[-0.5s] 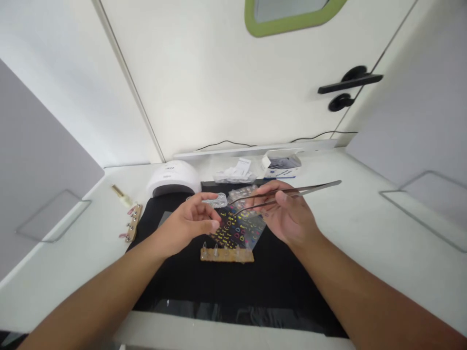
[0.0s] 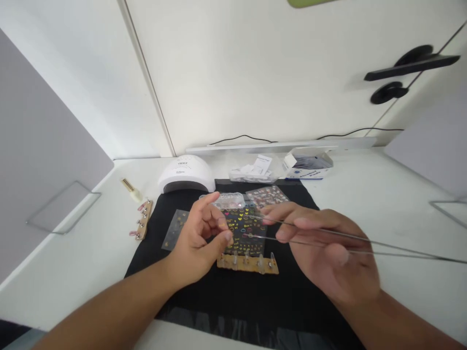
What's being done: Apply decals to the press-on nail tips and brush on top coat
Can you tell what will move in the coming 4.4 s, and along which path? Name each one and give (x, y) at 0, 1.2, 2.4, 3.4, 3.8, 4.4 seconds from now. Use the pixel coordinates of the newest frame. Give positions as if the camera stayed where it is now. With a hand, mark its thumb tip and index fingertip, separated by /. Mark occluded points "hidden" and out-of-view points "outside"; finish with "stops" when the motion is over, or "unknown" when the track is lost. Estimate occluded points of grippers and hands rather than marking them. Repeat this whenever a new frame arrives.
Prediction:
metal curved-tip tweezers: (354, 244) (274, 250) (265, 242) (263, 244) stops
clear sheet of neon nail decals: (242, 232) (228, 241) (224, 235) (225, 239) (224, 238) (224, 242)
left hand: (231, 233)/(218, 194) (221, 249)/(221, 229) (219, 244)/(218, 231) (217, 243)/(222, 232) (216, 246)/(221, 239) (217, 247)/(221, 244)
right hand: (337, 246)/(299, 225) (286, 265)/(257, 237) (277, 253)/(252, 233) (278, 258)/(253, 236) (279, 261)/(253, 235) (271, 256)/(251, 236)

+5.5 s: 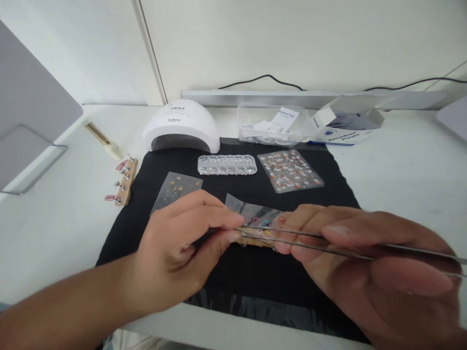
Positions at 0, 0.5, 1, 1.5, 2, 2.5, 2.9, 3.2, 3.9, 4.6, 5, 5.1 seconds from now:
metal curved-tip tweezers: (354, 250) (351, 250) (346, 248) (347, 240) (352, 230) (354, 222) (356, 229) (356, 230) (354, 222) (358, 214) (369, 213) (373, 211)
clear sheet of neon nail decals: (254, 223) (256, 222) (255, 222) (255, 226) (252, 239) (247, 242) (248, 244) (249, 247) (249, 251) (246, 254) stops
left hand: (235, 227)/(260, 229) (237, 228)/(261, 231) (234, 230)/(250, 231) (235, 229)/(247, 230) (237, 231)/(244, 222) (239, 233)/(244, 223) (237, 237)/(246, 234) (237, 241)/(249, 243) (239, 242)/(245, 243) (237, 242)/(245, 239) (237, 240)/(245, 230) (237, 239)/(244, 226)

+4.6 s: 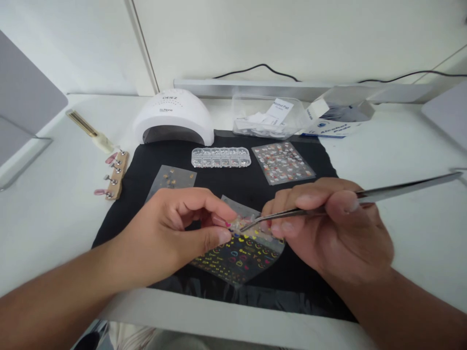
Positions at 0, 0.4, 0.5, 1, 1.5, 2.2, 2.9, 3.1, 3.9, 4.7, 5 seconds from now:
metal curved-tip tweezers: (350, 199) (360, 198) (364, 197) (385, 186) (377, 184) (379, 184) (373, 182) (376, 178) (363, 184) (374, 176) (377, 177)
clear sheet of neon nail decals: (239, 243) (239, 242) (238, 241) (227, 224) (225, 212) (224, 206) (224, 204) (226, 202) (223, 199) (230, 196) (234, 192)
tiny yellow nail decal: hidden hidden hidden (272, 211) (271, 208) (269, 213) (265, 214) (266, 214) (263, 216) (270, 215) (271, 215)
left hand: (230, 232)/(238, 229) (230, 230)/(239, 219) (230, 228)/(237, 216) (220, 211)/(225, 193) (216, 192)/(214, 174) (217, 188)/(211, 171) (216, 186)/(210, 170) (219, 186)/(211, 169) (212, 185)/(208, 165) (216, 191)/(218, 164) (217, 197)/(224, 163)
right hand: (345, 192)/(307, 205) (366, 181)/(326, 197) (376, 178)/(330, 193) (406, 159)/(356, 177) (387, 159)/(350, 176) (382, 162)/(344, 182) (371, 160)/(334, 180) (369, 157)/(332, 178) (357, 164)/(323, 181) (369, 157)/(326, 179) (379, 158)/(334, 179)

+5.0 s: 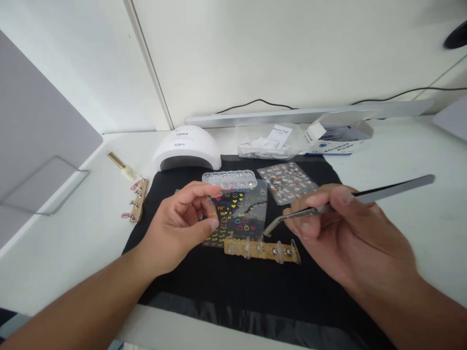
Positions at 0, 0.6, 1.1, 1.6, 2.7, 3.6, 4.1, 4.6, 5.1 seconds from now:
metal curved-tip tweezers: (344, 201) (348, 203) (350, 202) (351, 202) (358, 204) (427, 202) (403, 208) (386, 214) (367, 218)
clear sheet of neon nail decals: (235, 215) (236, 217) (239, 218) (240, 222) (240, 226) (232, 214) (228, 209) (226, 208) (220, 209)
tiny yellow nail decal: (268, 235) (269, 236) (269, 236) (271, 236) (269, 241) (307, 231) hidden hidden hidden
left hand: (222, 220)/(225, 191) (221, 222)/(224, 190) (223, 226)/(227, 192) (223, 227)/(227, 192) (224, 228)/(220, 187) (216, 211)/(204, 175) (215, 206)/(202, 174) (212, 207)/(200, 173) (212, 206)/(202, 177)
right hand: (340, 187)/(316, 203) (339, 186)/(318, 203) (341, 185)/(317, 201) (341, 182)/(319, 200) (347, 191)/(320, 207) (407, 185)/(368, 198) (379, 200)/(351, 215) (370, 202)/(344, 216) (368, 207)/(334, 217)

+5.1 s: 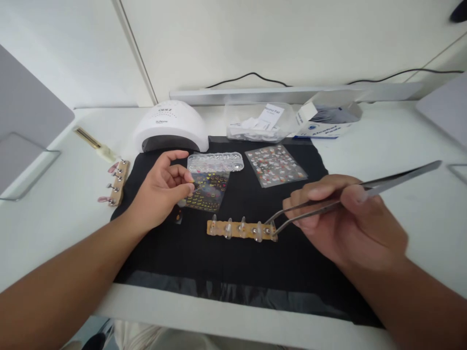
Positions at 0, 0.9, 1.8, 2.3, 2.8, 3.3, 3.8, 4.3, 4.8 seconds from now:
metal curved-tip tweezers: (350, 195) (359, 197) (337, 225) (329, 227) (351, 211) (370, 189) (439, 198) hidden hidden
clear sheet of neon nail decals: (205, 190) (197, 191) (195, 185) (195, 185) (195, 185) (201, 187) (210, 186) (264, 226) (255, 227)
left hand: (197, 187)/(187, 156) (190, 180)/(179, 155) (242, 248)/(243, 235) (244, 239)/(238, 243) (213, 217)/(214, 209) (199, 183)/(188, 150) (204, 175)/(195, 145) (239, 214)/(217, 167) (236, 217)/(215, 172)
right hand: (353, 184)/(317, 195) (349, 187)/(318, 204) (346, 223)/(309, 216) (336, 225)/(303, 216) (366, 208)/(329, 197) (359, 179)/(329, 173) (422, 196)/(386, 175) unknown

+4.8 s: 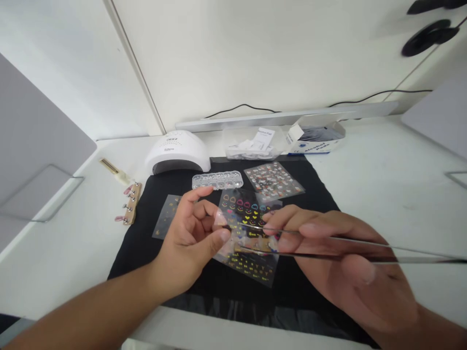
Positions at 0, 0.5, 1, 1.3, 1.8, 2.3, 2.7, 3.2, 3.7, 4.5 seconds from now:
metal curved-tip tweezers: (350, 249) (331, 239) (324, 237) (324, 232) (323, 226) (318, 222) (322, 227) (318, 242) (318, 241) (314, 236)
clear sheet of neon nail decals: (246, 236) (244, 235) (238, 245) (241, 242) (241, 245) (244, 241) (242, 236) (240, 240) (243, 241) (240, 234)
left hand: (232, 229)/(212, 191) (227, 241)/(223, 204) (224, 233)/(219, 195) (223, 239)/(219, 198) (220, 242)/(227, 209) (228, 250)/(231, 210) (231, 245)/(234, 221) (234, 240)/(228, 221) (237, 247)/(231, 220) (231, 235)/(226, 215)
right hand: (367, 262)/(315, 233) (349, 244)/(301, 226) (337, 243)/(290, 230) (335, 235)/(288, 226) (327, 223)/(289, 218) (327, 215)/(293, 214) (327, 221)/(292, 218) (340, 256)/(289, 234) (334, 250)/(289, 231) (340, 236)/(300, 227)

